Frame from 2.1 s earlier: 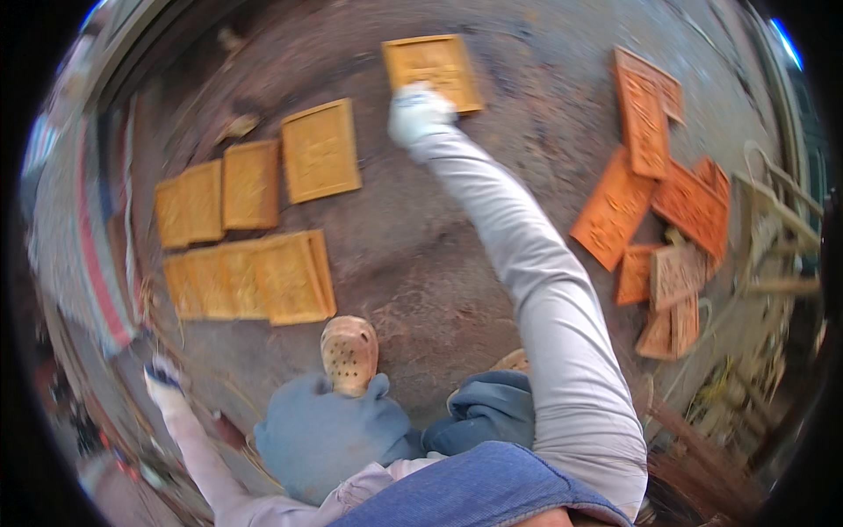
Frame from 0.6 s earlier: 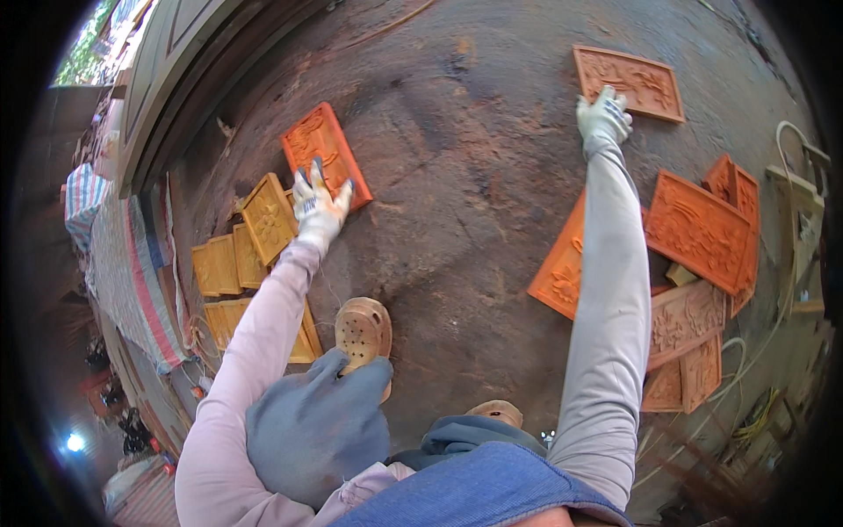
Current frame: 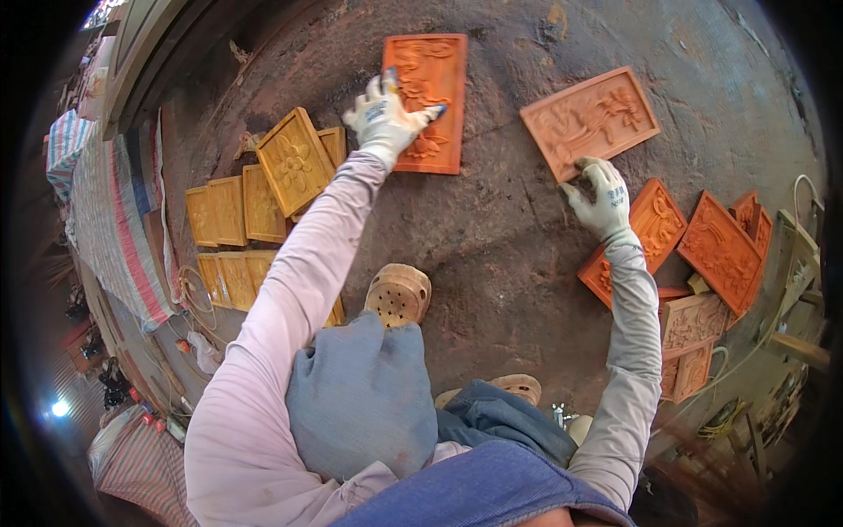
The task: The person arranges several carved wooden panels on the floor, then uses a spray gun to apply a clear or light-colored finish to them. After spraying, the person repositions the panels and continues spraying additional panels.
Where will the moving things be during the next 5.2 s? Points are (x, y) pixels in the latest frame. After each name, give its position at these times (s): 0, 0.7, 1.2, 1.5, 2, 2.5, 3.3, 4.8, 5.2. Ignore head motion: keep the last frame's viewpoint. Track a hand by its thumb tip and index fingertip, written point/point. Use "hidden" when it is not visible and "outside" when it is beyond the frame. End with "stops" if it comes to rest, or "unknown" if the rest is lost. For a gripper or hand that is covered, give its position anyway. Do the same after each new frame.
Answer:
orange carved wooden panel: (424, 103) (454, 100) (468, 112) (468, 112) (468, 112) (419, 89) (442, 73) hidden (436, 57)
pale lotus-carved wooden panel: (590, 123) (522, 119) (527, 115) (513, 104) stops
bright orange carved wooden panel: (641, 237) (641, 237) (631, 213) (582, 129) stops
red-orange carved wooden panel: (721, 249) (721, 249) (721, 249) (721, 249) (721, 249) (717, 243) (646, 165) (650, 160) (650, 160)
pale pinkish-brown carved wooden panel: (693, 323) (693, 323) (693, 323) (693, 323) (693, 323) (693, 323) (693, 323) (686, 194) (693, 195)
left hand: (441, 110)/(387, 71) (456, 100)/(417, 59) (524, 199)/(545, 151) (515, 186)/(527, 132) (546, 189)/(574, 154) (398, 78)/(352, 69) (423, 162)/(417, 82) unknown
right hand: (574, 179)/(591, 167) (545, 150)/(580, 124) (584, 210)/(645, 204) (582, 150)/(623, 132) (655, 225)/(659, 201) (691, 234)/(687, 240) (649, 219)/(693, 213) (669, 212)/(701, 206) (663, 415)/(689, 407)

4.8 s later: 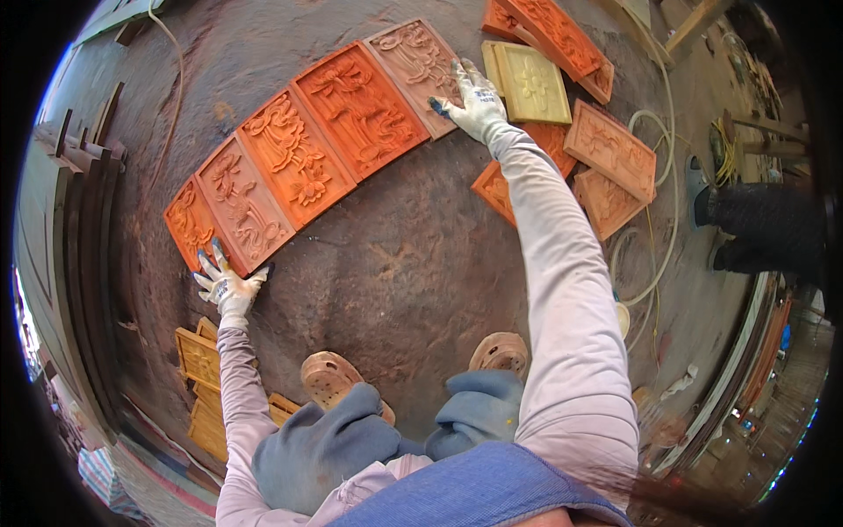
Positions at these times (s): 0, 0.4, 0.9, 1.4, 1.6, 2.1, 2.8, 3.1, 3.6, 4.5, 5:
orange carved wooden panel: hidden (195, 226) (203, 244) stops
spray gun with cream cup and hose: (567, 327) (567, 327) (575, 332) (536, 306) (513, 207) (209, 130) (514, 57) (441, 100) (166, 157) outside (363, 23)
right hand: (431, 103)/(456, 61) (642, 230)/(657, 194) (565, 359)/(578, 333) (534, 332)/(528, 309) (505, 243)/(494, 211) (190, 175)/(195, 166) (474, 83)/(482, 77) (420, 123)/(418, 119) (155, 197)/(160, 183) (406, 3)/(418, 2) (342, 52)/(355, 44)

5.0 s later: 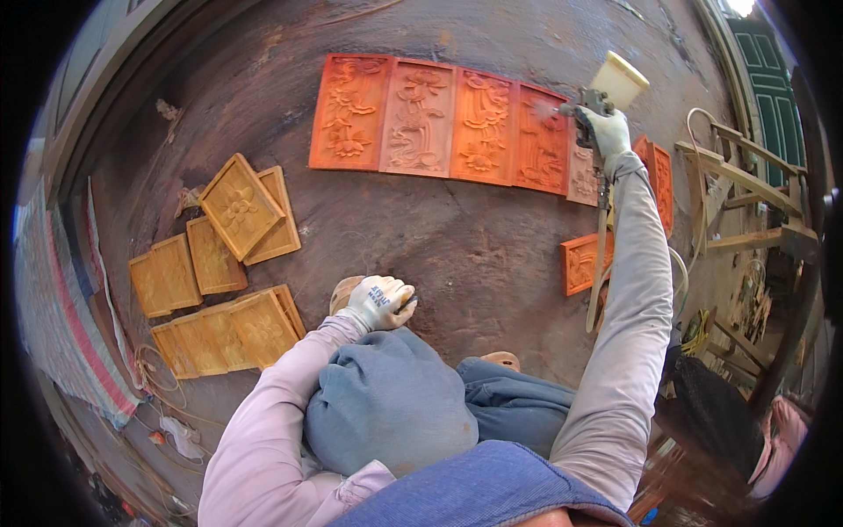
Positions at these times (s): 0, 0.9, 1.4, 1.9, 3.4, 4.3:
spray gun with cream cup and hose: (597, 103) (445, 105) (452, 98) (378, 65) (417, 87) (646, 182)
left hand: (413, 307)/(411, 295) (409, 88)/(397, 102) (417, 87)/(409, 105) (400, 240)/(394, 217) (408, 303)/(408, 286) (403, 300)/(405, 286)
right hand: (581, 109)/(586, 111) (424, 122)/(424, 116) (431, 115)/(433, 110) (365, 80)/(376, 69) (401, 105)/(402, 98) (627, 187)/(636, 186)

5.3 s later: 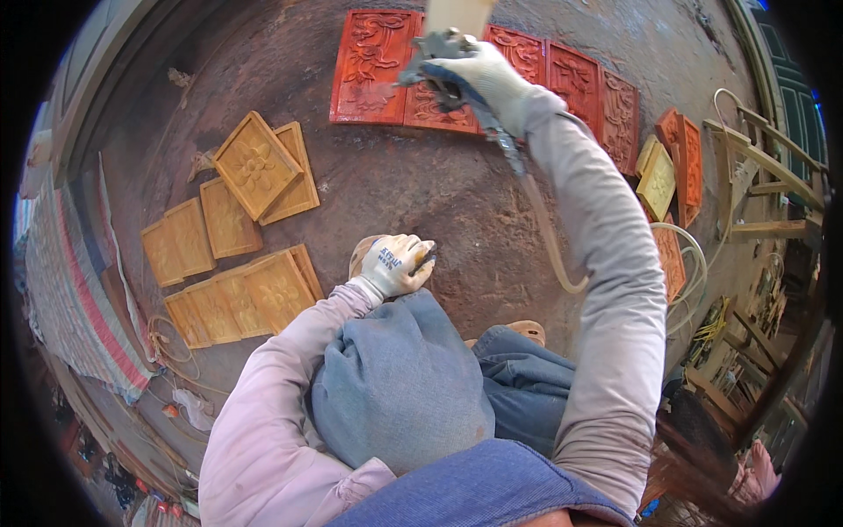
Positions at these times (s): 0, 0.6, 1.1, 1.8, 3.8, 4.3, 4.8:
orange carved wooden panel: (373, 67) (373, 67) (373, 67) (373, 67) (329, 62) (325, 33) (306, 56)
spray gun with cream cup and hose: (445, 49) (525, 74) (435, 20) (668, 135) (563, 270) stops
left hand: (430, 264)/(430, 246) (428, 266)/(429, 248) (429, 265)/(428, 248) (421, 261)/(426, 246) (309, 90)/(313, 80) (305, 63)/(297, 56) (339, 88)/(312, 69)
right hand: (431, 63)/(433, 63) (521, 98)/(514, 77) (428, 48)/(431, 30) (659, 152)/(664, 132) (549, 283)/(558, 268) stops

